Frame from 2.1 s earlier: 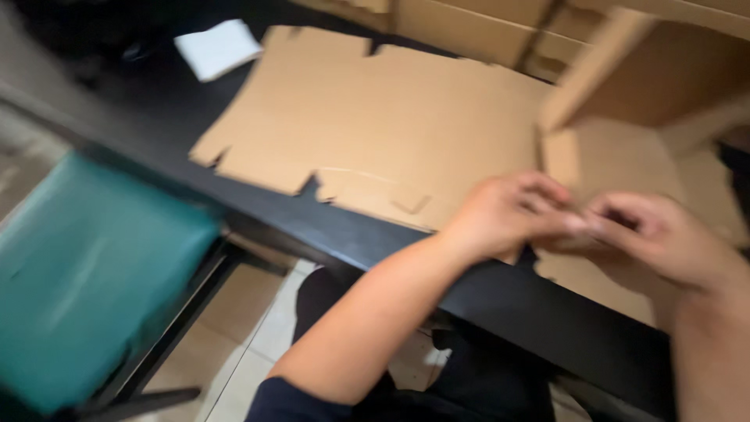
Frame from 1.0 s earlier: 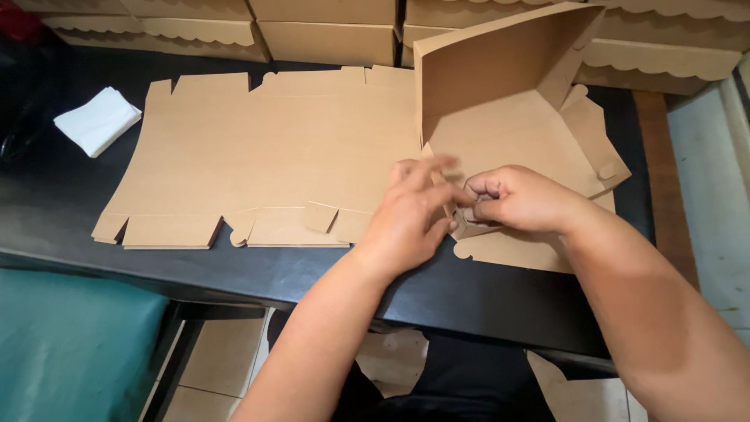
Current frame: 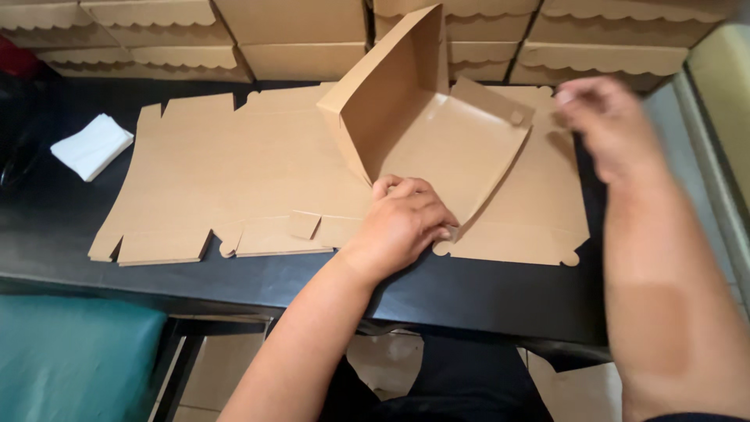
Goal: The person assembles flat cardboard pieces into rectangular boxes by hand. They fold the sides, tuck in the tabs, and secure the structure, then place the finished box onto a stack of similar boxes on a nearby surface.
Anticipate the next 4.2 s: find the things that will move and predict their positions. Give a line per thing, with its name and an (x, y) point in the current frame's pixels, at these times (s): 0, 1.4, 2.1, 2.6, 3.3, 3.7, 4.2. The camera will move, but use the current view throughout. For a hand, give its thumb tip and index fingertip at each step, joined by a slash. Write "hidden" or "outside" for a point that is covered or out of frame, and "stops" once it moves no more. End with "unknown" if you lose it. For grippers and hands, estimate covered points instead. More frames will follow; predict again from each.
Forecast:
brown cardboard box with hinged lid: (428, 123) (467, 144) (467, 134) (453, 121) (451, 123) (458, 134) (457, 138)
left hand: (448, 235)/(447, 228) (381, 146)/(393, 129) (365, 131)/(414, 130) (304, 113)/(384, 84) (296, 114)/(385, 94) (369, 113)/(418, 111) (379, 114)/(420, 118)
right hand: (560, 99)/(566, 90) (599, 106)/(556, 67) (584, 113)/(526, 91) (577, 93)/(550, 64) (551, 100)/(545, 75) (522, 120)/(514, 110) (505, 133)/(486, 122)

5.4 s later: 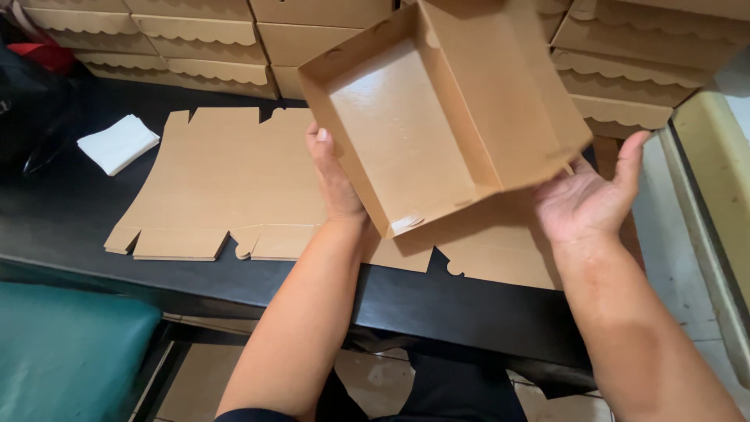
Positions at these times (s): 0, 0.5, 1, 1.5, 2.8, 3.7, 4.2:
brown cardboard box with hinged lid: (445, 111) (453, 119) (440, 129) (437, 128) (415, 131) (442, 119) (447, 121)
left hand: (323, 133)/(340, 114) (319, 128)/(386, 107) (342, 122)/(396, 108) (349, 124)/(392, 113) (388, 140)/(357, 122) (478, 184)/(477, 158) (476, 180)/(479, 157)
right hand: (645, 134)/(562, 126) (532, 160)/(601, 112) (502, 190)/(526, 133) (491, 188)/(513, 135) (448, 215)/(470, 158) (472, 189)/(489, 144) (485, 181)/(499, 148)

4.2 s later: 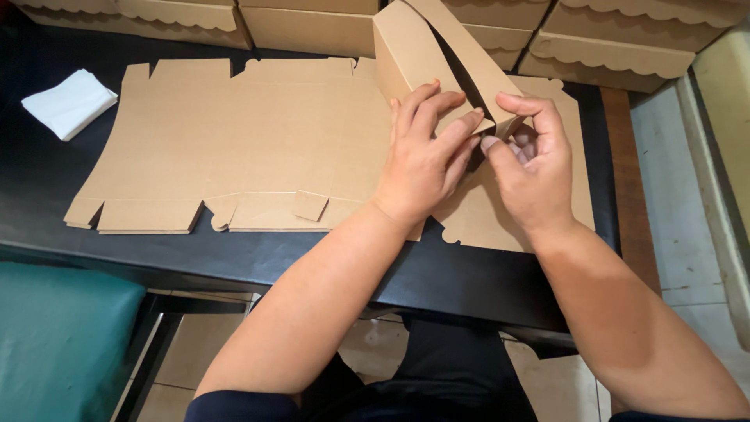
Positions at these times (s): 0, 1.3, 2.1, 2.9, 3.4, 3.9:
brown cardboard box with hinged lid: (443, 73) (464, 90) (466, 114) (472, 115) (471, 120) (468, 107)
left hand: (475, 143)/(480, 116) (438, 124)/(390, 53) (416, 131)/(369, 50) (428, 130)/(386, 52) (419, 120)/(386, 57) (398, 96)/(386, 69)
right hand: (485, 144)/(502, 105) (489, 150)/(538, 77) (543, 137)/(554, 75) (523, 146)/(540, 79) (522, 146)/(547, 81) (515, 143)/(556, 78)

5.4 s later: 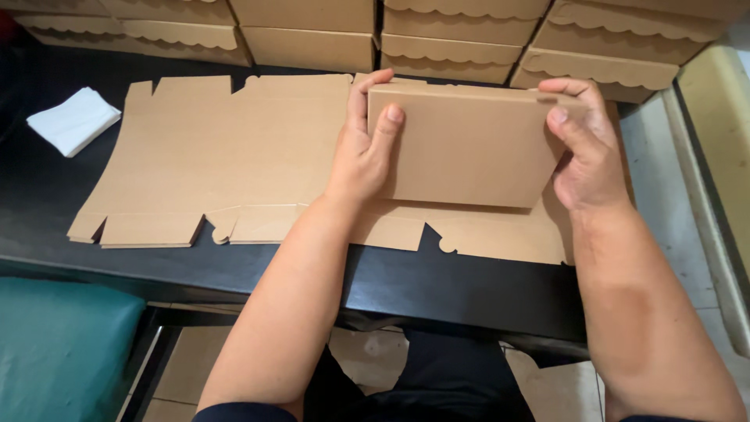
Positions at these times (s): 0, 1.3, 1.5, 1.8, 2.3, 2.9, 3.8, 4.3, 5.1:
brown cardboard box with hinged lid: (466, 143) (503, 125) (511, 125) (506, 124) (490, 118) (482, 137) (473, 152) (475, 138) outside
left hand: (399, 109)/(389, 75) (448, 152)/(409, 81) (447, 158)/(416, 95) (440, 150)/(408, 93) (432, 146)/(403, 87) (421, 122)/(383, 78) (395, 105)/(405, 94) (390, 104)/(399, 97) (428, 99)/(460, 117)
right hand: (553, 114)/(552, 89) (603, 131)/(620, 94) (606, 131)/(622, 91) (577, 135)/(591, 76) (573, 111)/(574, 84) (572, 114)/(584, 86) (549, 105)/(543, 86) (549, 113)/(545, 90) outside

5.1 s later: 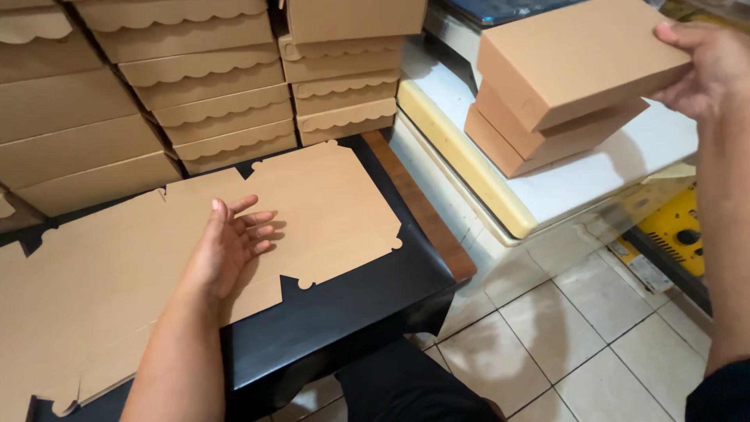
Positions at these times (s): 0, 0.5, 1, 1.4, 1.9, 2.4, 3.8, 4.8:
brown cardboard box with hinged lid: (580, 61) (593, 72) (604, 68) (596, 68) (596, 66) (558, 76) hidden hidden
flat die-cut cardboard box blank: (275, 229) (275, 229) (275, 229) (275, 229) (275, 229) (275, 229) (254, 253) (248, 216)
left hand: (215, 201)/(256, 200) (278, 212)/(282, 199) (547, 236)/(551, 165) (560, 222)/(556, 153) (562, 216)/(557, 150) (424, 222)/(416, 189) (186, 278)/(152, 258) (139, 257)/(139, 257)
right hand: (663, 26)/(650, 20) (674, 41)/(675, 51) (721, 70)/(703, 54) (677, 79)/(684, 62) (679, 76)/(677, 61) (606, 136)/(617, 90) (369, 192)/(373, 182) (372, 176)/(376, 174)

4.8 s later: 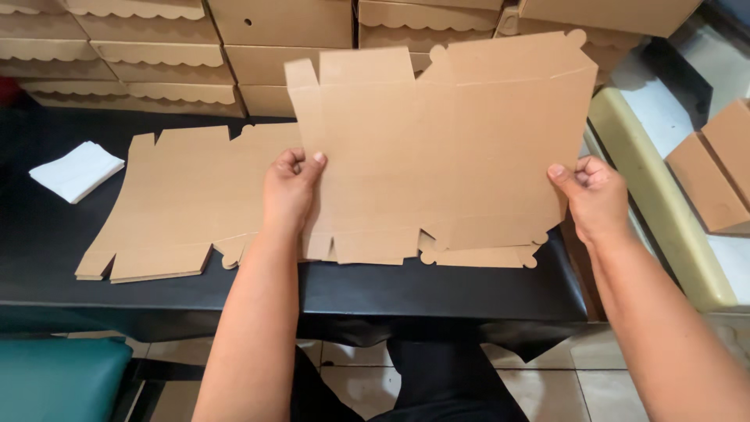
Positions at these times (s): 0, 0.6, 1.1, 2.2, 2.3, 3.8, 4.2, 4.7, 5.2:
flat die-cut cardboard box blank: (436, 155) (430, 155) (405, 161) (446, 58) (441, 54) (415, 94) (366, 180) (410, 193) (406, 183)
left hand: (319, 154)/(317, 155) (305, 153)/(309, 146) (305, 154)/(308, 150) (485, 203)/(473, 185) (457, 181)/(450, 175) (366, 186)/(384, 150) (344, 158)/(365, 141) (304, 139)/(320, 137) (328, 138)/(403, 137)
right hand: (553, 167)/(558, 166) (570, 129)/(539, 124) (500, 135)/(485, 113) (517, 128)/(506, 102) (492, 143)/(478, 123) (528, 114)/(515, 109) (486, 156)/(478, 114) (498, 163)/(483, 132) (492, 153)/(479, 113)

